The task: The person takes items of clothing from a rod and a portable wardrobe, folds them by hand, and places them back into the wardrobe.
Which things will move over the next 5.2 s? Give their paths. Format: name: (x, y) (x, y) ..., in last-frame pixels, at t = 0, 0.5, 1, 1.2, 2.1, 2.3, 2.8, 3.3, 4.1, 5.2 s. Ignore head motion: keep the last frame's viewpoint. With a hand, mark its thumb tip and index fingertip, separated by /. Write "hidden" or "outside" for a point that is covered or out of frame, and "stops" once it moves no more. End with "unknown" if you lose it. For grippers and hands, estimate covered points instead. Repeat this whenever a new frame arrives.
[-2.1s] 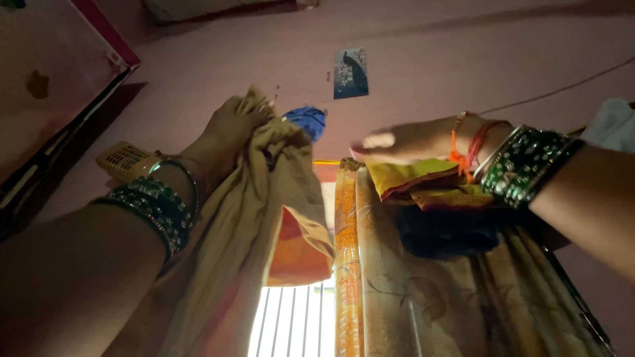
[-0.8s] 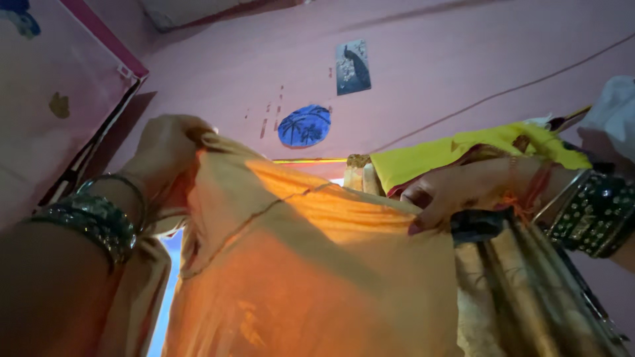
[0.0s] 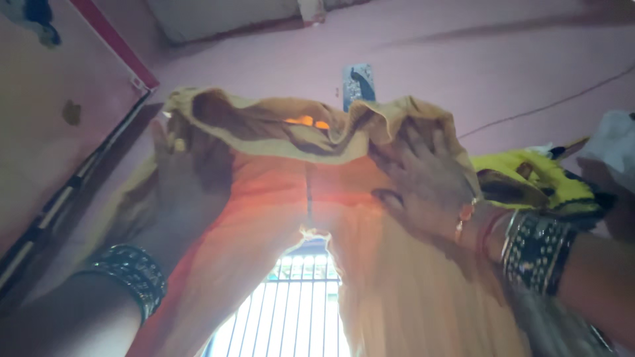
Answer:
tan trousers: (313, 203) (327, 183) (422, 240) (432, 240) (401, 237) (398, 214) (433, 239) (424, 238) (374, 181) (420, 222)
left hand: (225, 158)/(226, 128) (246, 175)/(230, 148) (362, 185)/(367, 182) (384, 184)/(373, 174) (380, 136)/(373, 137) (367, 134)/(348, 110) (367, 162)/(392, 169) (356, 155)/(367, 144) (331, 147)/(308, 107) (361, 147)/(352, 134)
right hand: (376, 199)/(371, 146) (382, 153)/(382, 117) (393, 150)/(397, 121) (397, 161)/(397, 136) (425, 111)/(433, 90) (411, 122)/(423, 84) (402, 147)/(412, 134) (403, 154)/(405, 131) (442, 125)/(419, 85) (393, 146)/(382, 133)

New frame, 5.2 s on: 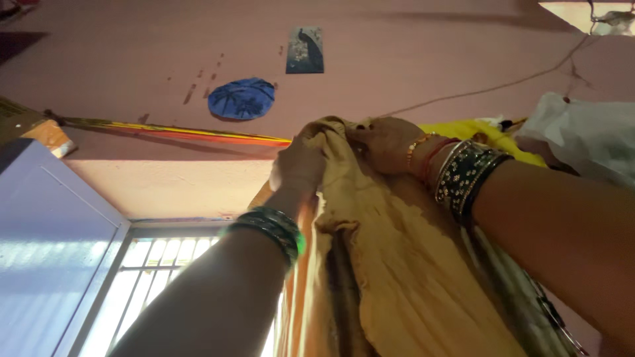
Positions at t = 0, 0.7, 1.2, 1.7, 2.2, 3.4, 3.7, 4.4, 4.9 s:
tan trousers: (387, 243) (392, 232) (398, 238) (390, 253) (391, 283) outside outside hidden hidden
left hand: (318, 148)/(308, 133) (335, 125)/(325, 131) (343, 127)/(328, 130) (346, 144)/(341, 141) (329, 155)/(319, 147) (496, 222)/(496, 204) outside outside outside
right hand: (355, 150)/(343, 134) (348, 128)/(341, 120) (350, 130)/(352, 132) (350, 136)/(366, 156) (354, 176)/(345, 155) outside/(512, 313) outside unknown

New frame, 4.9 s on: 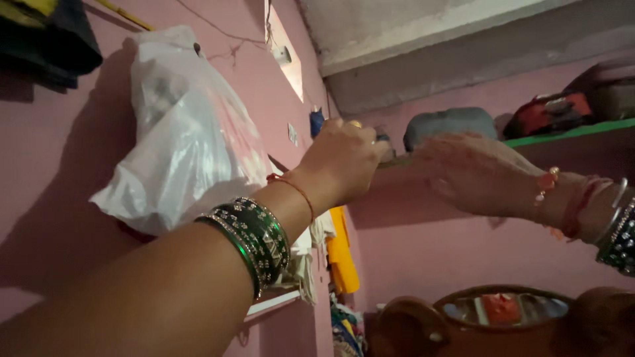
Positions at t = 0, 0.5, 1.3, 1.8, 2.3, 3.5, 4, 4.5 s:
left hand: (367, 163)/(372, 163) (379, 168)/(384, 165) (398, 193)/(401, 191) (413, 175)/(417, 174) (487, 237)/(490, 234) unknown
right hand: (438, 183)/(419, 152) (469, 191)/(445, 169) (468, 214)/(454, 189) (500, 249)/(486, 221) (540, 245)/(529, 221) unknown

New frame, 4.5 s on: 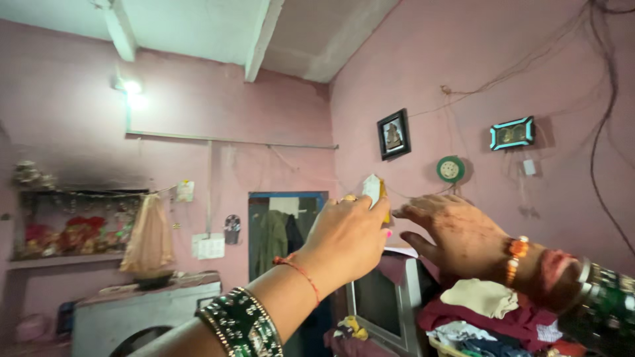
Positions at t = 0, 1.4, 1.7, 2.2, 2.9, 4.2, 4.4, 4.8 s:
left hand: (386, 235)/(380, 210) (427, 241)/(426, 232) (441, 249)/(440, 241) (457, 278)/(459, 266) (453, 313)/(445, 301) (473, 314)/(469, 297) stops
right hand: (405, 237)/(398, 209) (464, 267)/(464, 252) (455, 265)/(458, 251) (468, 298)/(472, 281) (473, 328)/(481, 310) (494, 329)/(511, 318) (490, 314)/(510, 309) (475, 312)/(488, 306)

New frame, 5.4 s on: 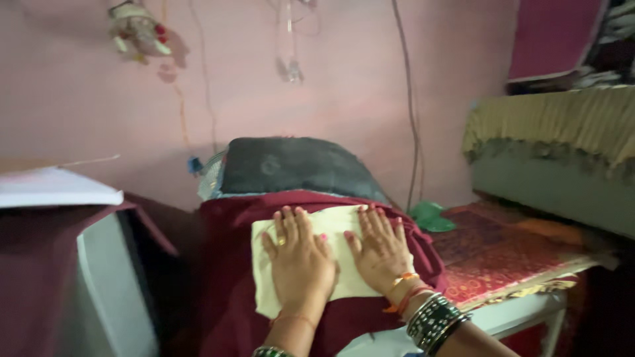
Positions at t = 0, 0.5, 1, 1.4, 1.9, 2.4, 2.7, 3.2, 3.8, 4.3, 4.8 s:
left hand: (321, 237)/(297, 209) (471, 195)/(450, 157) outside outside outside outside outside outside outside outside outside
right hand: (349, 233)/(365, 206) (494, 240)/(496, 200) outside outside outside outside outside outside outside outside outside

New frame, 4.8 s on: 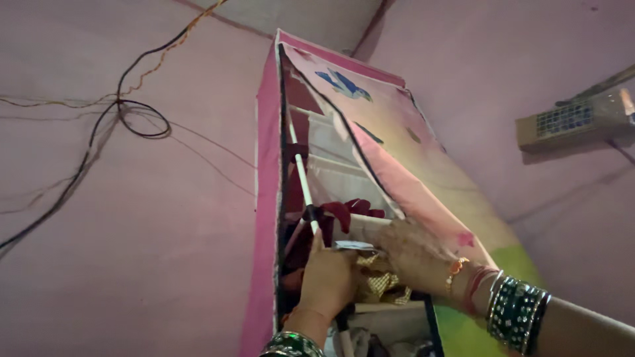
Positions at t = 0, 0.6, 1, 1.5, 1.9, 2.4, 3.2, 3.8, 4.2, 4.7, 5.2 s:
yellow checked shirt: (379, 278) (401, 260) (407, 273) (354, 259) (130, 351) hidden hidden hidden hidden hidden hidden
printed fabric wardrobe flap: (422, 178) (409, 163) (400, 151) (319, 73) stops
left hand: (354, 268)/(354, 262) (376, 190)/(373, 179) (394, 260)/(380, 209) (317, 193)/(319, 178) (226, 112)/(252, 111) outside unknown
right hand: (381, 263)/(371, 239) (418, 238)/(416, 232) (430, 225)/(424, 220) (409, 213)/(397, 217) (372, 193)/(370, 200) (259, 154)/(300, 172) unknown

